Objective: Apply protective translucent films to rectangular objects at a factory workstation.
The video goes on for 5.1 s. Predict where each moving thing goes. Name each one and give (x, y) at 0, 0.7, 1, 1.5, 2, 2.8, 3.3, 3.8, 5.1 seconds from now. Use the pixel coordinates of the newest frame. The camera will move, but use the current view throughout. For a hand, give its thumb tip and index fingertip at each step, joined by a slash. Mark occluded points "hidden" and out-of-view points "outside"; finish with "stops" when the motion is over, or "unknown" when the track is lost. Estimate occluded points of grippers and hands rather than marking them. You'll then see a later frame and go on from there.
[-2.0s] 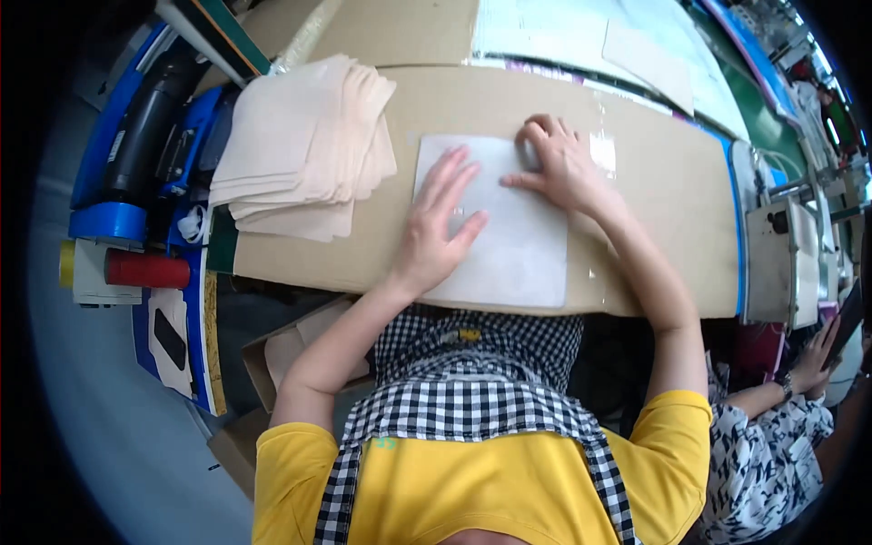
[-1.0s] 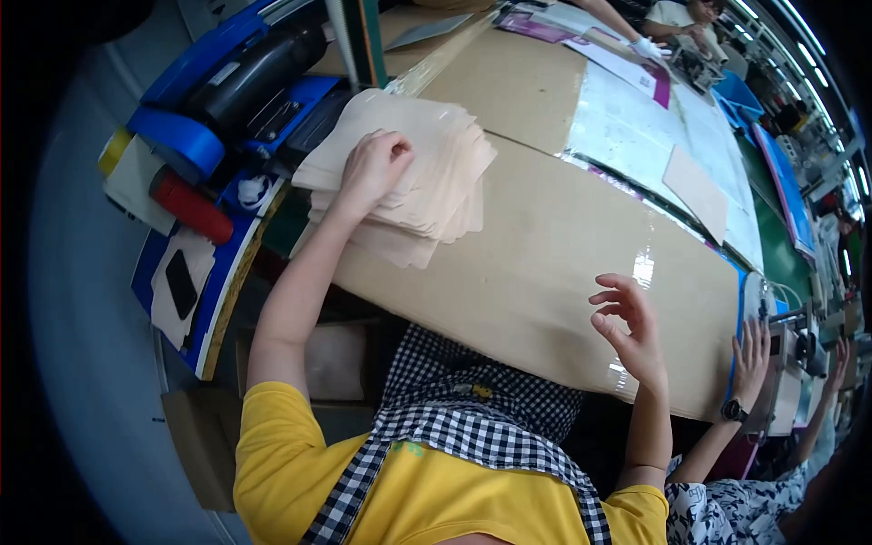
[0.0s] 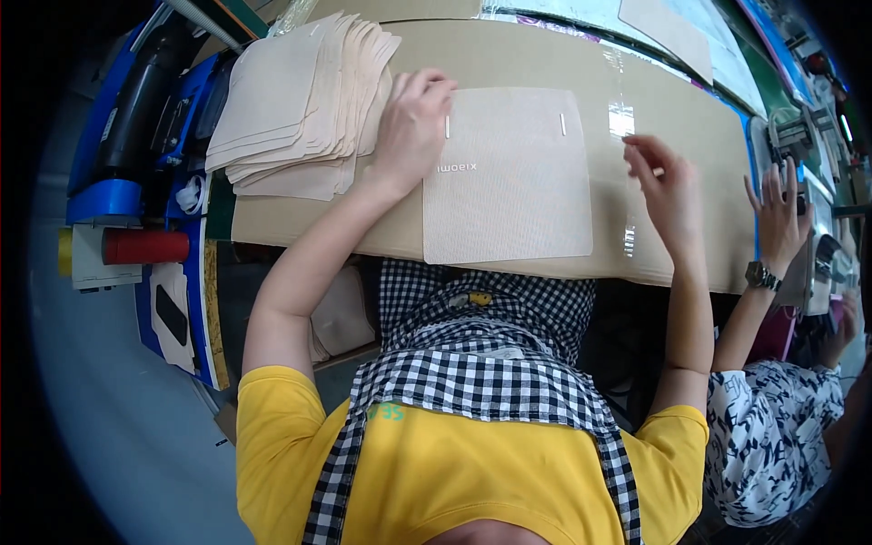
left hand: (450, 103)/(455, 88) (494, 191)/(493, 150) (515, 254)/(515, 195) (427, 76)/(427, 68) (431, 74)/(428, 69) (424, 67)/(435, 58) (408, 62)/(409, 36) (405, 75)/(410, 38) (443, 79)/(415, 55)
right hand: (627, 158)/(624, 145) (580, 104)/(575, 98) (584, 107)/(578, 94) (565, 264)/(574, 216) (558, 274)/(570, 226) (637, 90)/(624, 76) stops

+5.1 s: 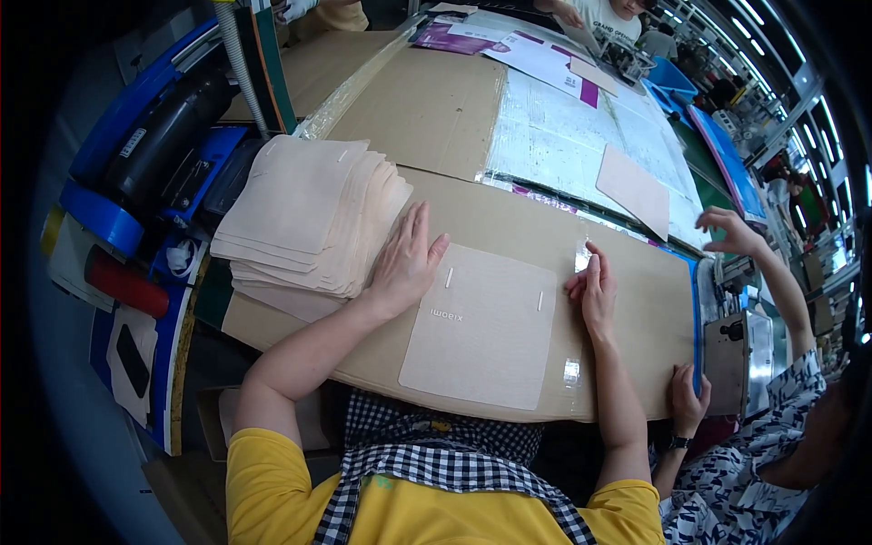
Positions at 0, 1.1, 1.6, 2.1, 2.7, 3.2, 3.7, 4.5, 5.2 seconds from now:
translucent plastic sheet with slots: hidden (464, 151) (542, 206) (560, 295) (503, 320) (488, 335) (485, 338) (485, 345) (476, 342)
left hand: (441, 239)/(421, 207) (442, 222)/(437, 201) (439, 183)/(464, 197) (527, 166)/(556, 199) (463, 237)/(463, 233) (443, 268)/(437, 249) (438, 274)/(435, 253) stops
right hand: (596, 255)/(585, 244) (507, 168)/(511, 169) (659, 241)/(645, 243) (701, 261)/(693, 266) (586, 312)/(588, 295) (563, 315)/(572, 302) (555, 320)/(564, 305) unknown

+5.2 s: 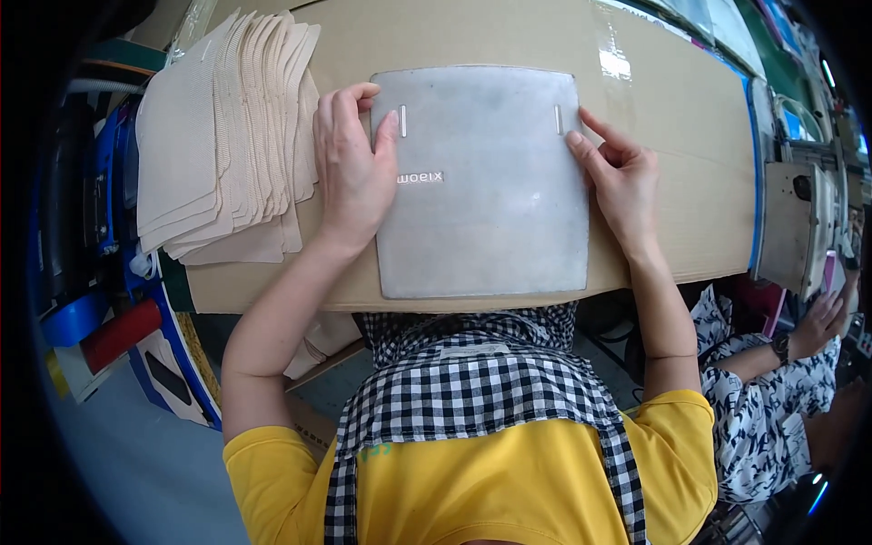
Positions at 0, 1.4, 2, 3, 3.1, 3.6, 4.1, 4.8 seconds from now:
beige fabric panel with logo: (482, 183) (521, 147) hidden hidden hidden hidden hidden hidden
translucent plastic sheet with slots: (482, 183) (519, 127) outside outside outside outside hidden hidden
beige fabric panel with logo: (180, 143) (180, 143) (165, 149) (489, 171) (489, 171) (483, 183) stops
grey translucent sheet with dark edges: outside outside outside outside outside outside (510, 140) (518, 211)
left hand: (389, 122)/(376, 95) (423, 203)/(433, 176) (192, 78)/(181, 72) (469, 147)/(489, 114) (465, 157)/(487, 119) (435, 133)/(433, 80) (274, 22)/outside (418, 145)/(408, 108)
right hand: (575, 138)/(581, 122) (633, 42)/(615, 39) (623, 109)/(593, 88) (632, 175)/(635, 146) (676, 86)/(679, 79) outside (685, 215)/(684, 215) (632, 198)/(638, 162)

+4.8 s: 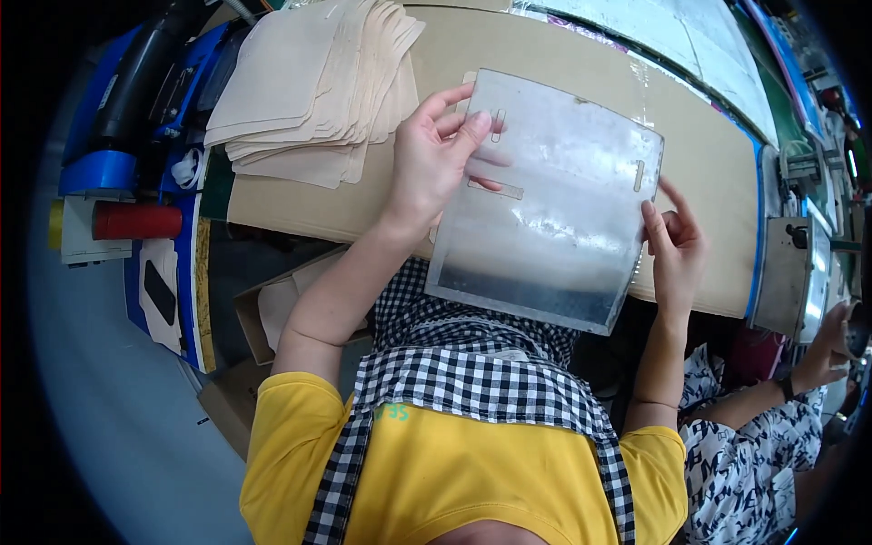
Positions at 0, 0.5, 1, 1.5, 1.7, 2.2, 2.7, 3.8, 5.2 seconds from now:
grey translucent sheet with dark edges: (548, 202) (527, 162) (523, 158) (519, 159) (524, 161) (532, 167) (529, 171) outside hidden
beige fabric panel with logo: (275, 71) (275, 71) (275, 71) (275, 71) (275, 71) (275, 71) (275, 71) (275, 71) (514, 175)
left hand: (489, 116)/(484, 96) (468, 109)/(455, 89) (469, 115)/(461, 94) (468, 118)/(459, 99) (472, 117)/(462, 94) (464, 116)/(457, 95) (462, 101)/(452, 79) (453, 4)/(461, 10) (511, 221)/(522, 183)
right hand: (642, 208)/(650, 184) (622, 160)/(629, 142) (613, 171)/(619, 153) (612, 169)/(618, 151) (613, 170)/(617, 151) (610, 173)/(614, 155) (606, 175)/(615, 154) (705, 78)/(733, 49) (607, 229)/(613, 199)

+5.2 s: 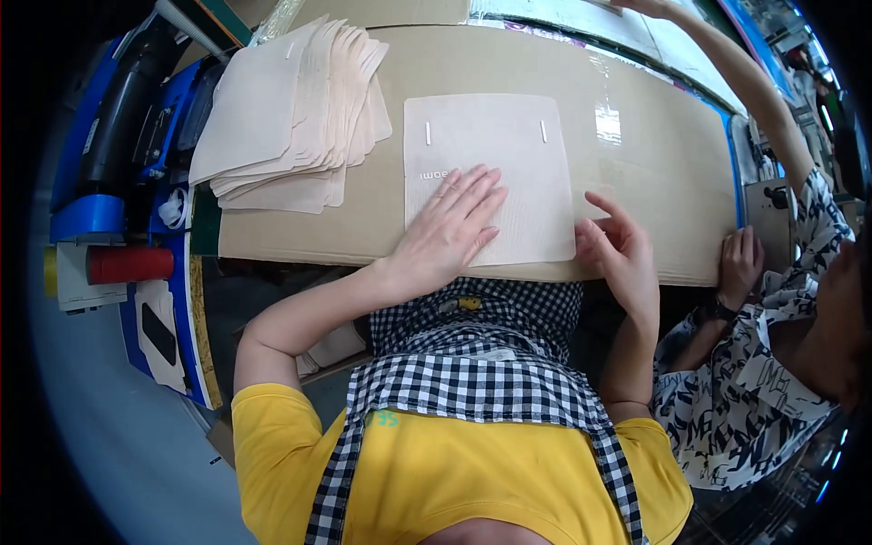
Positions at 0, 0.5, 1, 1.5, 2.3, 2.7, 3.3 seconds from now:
frosted plastic sheet with slots: hidden hidden (638, 125) (712, 98) (618, 39) (505, 174) (497, 180)
left hand: (494, 223)/(499, 186) (424, 94)/(426, 86) (434, 92)/(432, 85) (415, 64)/(414, 55) outside (424, 87)/(433, 73) (424, 109)/(420, 91)
right hand: (587, 218)/(589, 189) (590, 116)/(588, 112) (643, 137)/(647, 115) (750, 113)/(747, 99) (600, 130)/(601, 100) (647, 163)/(648, 138) (595, 155)/(601, 140)

